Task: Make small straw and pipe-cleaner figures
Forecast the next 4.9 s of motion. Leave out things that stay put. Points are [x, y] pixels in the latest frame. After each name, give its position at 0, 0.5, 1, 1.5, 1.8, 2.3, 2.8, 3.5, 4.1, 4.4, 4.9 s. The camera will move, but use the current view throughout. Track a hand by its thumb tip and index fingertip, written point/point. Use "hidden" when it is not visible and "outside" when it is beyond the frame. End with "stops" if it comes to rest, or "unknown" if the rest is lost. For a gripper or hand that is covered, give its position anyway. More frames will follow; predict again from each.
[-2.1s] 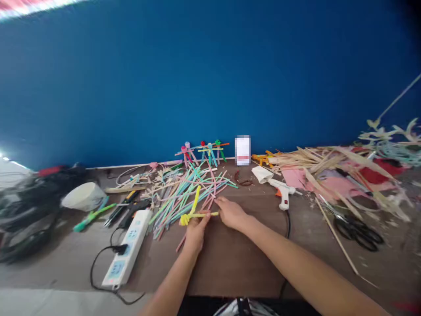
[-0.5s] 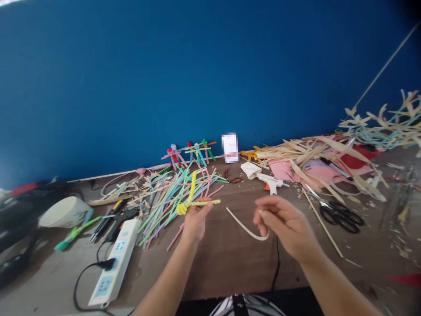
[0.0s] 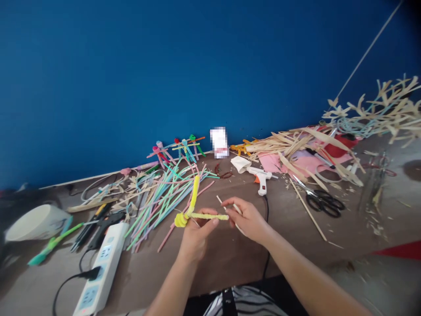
yellow pipe-cleaner figure: [190, 213] [193, 216] [188, 221] [191, 220] [186, 221] [158, 221] [194, 214] [189, 219] [176, 219] [156, 210] [193, 210]
long beige straw strip: [227, 212] [217, 203] [224, 206] [227, 220] [227, 233] [219, 280] [223, 282] [221, 281] [214, 263] [205, 279] [225, 268]
white hot glue gun: [261, 177] [261, 177] [261, 177] [261, 177] [261, 177] [261, 175] [274, 186] [263, 200] [270, 175] [260, 172] [258, 179]
left hand: [217, 220]/[213, 213] [221, 224]/[217, 220] [216, 221]/[211, 218] [222, 223]/[217, 220] [216, 223]/[210, 221] [202, 225]/[191, 221] [225, 215]/[218, 216] [223, 219]/[216, 219] [211, 223]/[203, 218] [200, 209]/[191, 203] [226, 210]/[219, 210]
right hand: [228, 213]/[224, 209] [229, 231]/[217, 214] [225, 224]/[227, 217] [225, 226]/[227, 227] [226, 231]/[227, 223] [259, 186]/[266, 183] [279, 202]/[275, 191] [279, 219]/[273, 200] [275, 186]/[273, 182] [259, 179]/[264, 174] [232, 211]/[229, 208]

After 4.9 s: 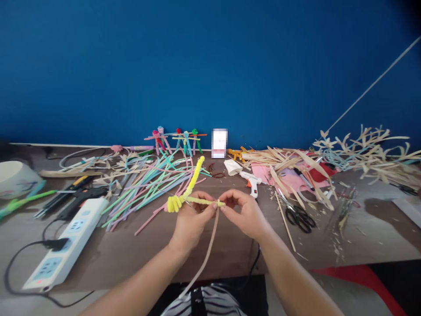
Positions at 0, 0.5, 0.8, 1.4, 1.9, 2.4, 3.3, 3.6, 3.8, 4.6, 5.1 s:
yellow pipe-cleaner figure: [186, 197] [186, 197] [186, 195] [193, 191] [187, 188] [187, 189] [191, 202] [187, 203] [182, 203] [168, 195] [187, 173]
long beige straw strip: [207, 255] [208, 258] [207, 260] [183, 263] [194, 261] [130, 209] [211, 188] [203, 188] [198, 192] [199, 227] [195, 250]
left hand: [218, 203]/[211, 202] [217, 206]/[209, 201] [218, 206]/[209, 202] [218, 207]/[208, 201] [215, 199]/[206, 195] [215, 202]/[207, 197] [210, 206]/[207, 207] unknown
right hand: [222, 206]/[220, 202] [221, 208]/[218, 206] [222, 210]/[217, 210] [222, 214]/[217, 215] [221, 209]/[218, 203] [218, 205]/[218, 204] [212, 203]/[215, 196] [210, 203]/[210, 202] [211, 205]/[207, 203] [218, 203]/[217, 207] [219, 191]/[213, 185]

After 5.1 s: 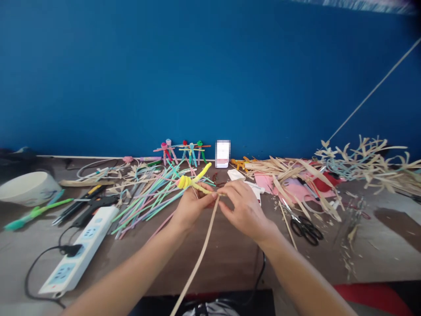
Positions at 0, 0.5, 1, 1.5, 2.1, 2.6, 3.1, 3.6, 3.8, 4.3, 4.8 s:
yellow pipe-cleaner figure: [193, 183] [195, 185] [195, 189] [199, 203] [191, 218] [190, 203] [196, 172] [197, 177] [197, 181] [200, 190] [193, 211]
long beige straw strip: [201, 256] [190, 251] [231, 141] [219, 183] [221, 214] [227, 204] [220, 242] [215, 251] [216, 253] [219, 178] [208, 179]
left hand: [217, 193]/[211, 192] [215, 194]/[211, 193] [215, 197]/[212, 195] [214, 207]/[214, 205] [213, 216]/[217, 216] unknown
right hand: [223, 200]/[217, 194] [218, 202]/[216, 192] [221, 196]/[217, 197] [220, 201]/[221, 205] [216, 210]/[221, 215] [225, 195]/[224, 199] [231, 189]/[225, 176] [222, 188]/[214, 179] [218, 189]/[213, 181] [217, 191]/[220, 195] [214, 203]/[217, 202]

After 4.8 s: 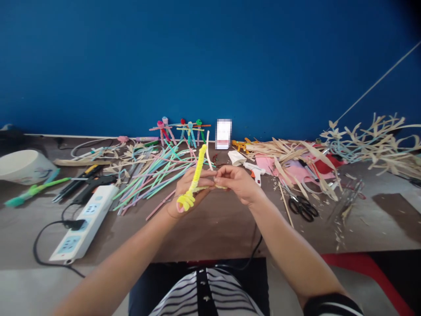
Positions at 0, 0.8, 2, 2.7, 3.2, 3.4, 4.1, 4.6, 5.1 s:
yellow pipe-cleaner figure: [193, 189] [181, 168] [186, 181] [188, 185] [194, 187] [189, 186] [193, 197] [203, 198] [209, 205]
long beige straw strip: [209, 156] [238, 215] [240, 237] [212, 191] [216, 199] [234, 222] [223, 233] [234, 231] [240, 227]
left hand: [213, 188]/[215, 186] [212, 168]/[210, 166] [208, 183]/[206, 182] [206, 187]/[206, 186] [210, 201]/[210, 200] [207, 195]/[207, 195] [211, 201]/[210, 193] [181, 194]/[207, 202] [187, 195]/[200, 202]
right hand: [214, 181]/[218, 181] [220, 179]/[221, 170] [209, 189]/[211, 194] [213, 197]/[211, 199] [216, 195]/[217, 195] [211, 190]/[213, 192] [212, 192]/[214, 196] [220, 194]/[220, 197] [226, 199]/[225, 199]

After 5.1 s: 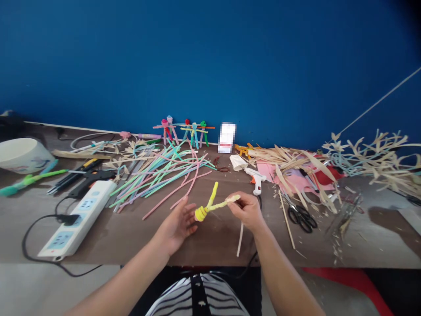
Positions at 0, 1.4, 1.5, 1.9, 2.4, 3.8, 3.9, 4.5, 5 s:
yellow pipe-cleaner figure: [209, 208] [201, 200] [198, 197] [204, 199] [209, 208] [203, 202] [200, 198] [196, 196] [202, 197]
long beige straw strip: [241, 233] [221, 196] [219, 196] [219, 204] [221, 218] [241, 219] [240, 218] [216, 199] [213, 207]
left hand: [188, 197]/[200, 204] [217, 201]/[216, 206] [214, 200]/[214, 204] [210, 205]/[210, 207] [210, 217]/[207, 219] [212, 213]/[214, 216] [211, 209]/[212, 213] [208, 202]/[209, 206] [204, 206]/[208, 207]
right hand: [227, 203]/[226, 203] [221, 204]/[217, 207] [221, 208]/[216, 206] [221, 212]/[220, 214] [220, 215]/[218, 215] [214, 205]/[217, 207] [214, 204]/[217, 206] [215, 206]/[212, 212] [217, 210]/[216, 212]

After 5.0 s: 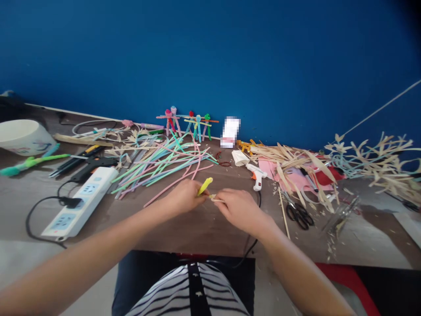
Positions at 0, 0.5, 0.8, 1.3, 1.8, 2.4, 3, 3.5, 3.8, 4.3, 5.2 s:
long beige straw strip: [214, 198] [219, 197] [214, 190] [212, 199] [219, 207] [232, 209] [213, 192] [212, 207] [218, 204] [212, 194] [218, 210]
left hand: [205, 197]/[209, 199] [210, 197]/[212, 199] [210, 190]/[211, 193] [206, 198]/[206, 202] [209, 206]/[206, 207] [210, 208]/[211, 210] [206, 193]/[208, 196] [206, 210]/[209, 211] [210, 206]/[211, 207] [207, 195]/[207, 198] [209, 207]/[206, 206]
right hand: [218, 202]/[217, 204] [216, 194]/[215, 201] [215, 201]/[214, 204] [216, 202]/[217, 206] [215, 202]/[214, 203] [214, 201]/[215, 199] [215, 202]/[216, 208] [215, 202]/[214, 203] [213, 201]/[212, 205] [213, 205]/[213, 209] [210, 204]/[214, 205]

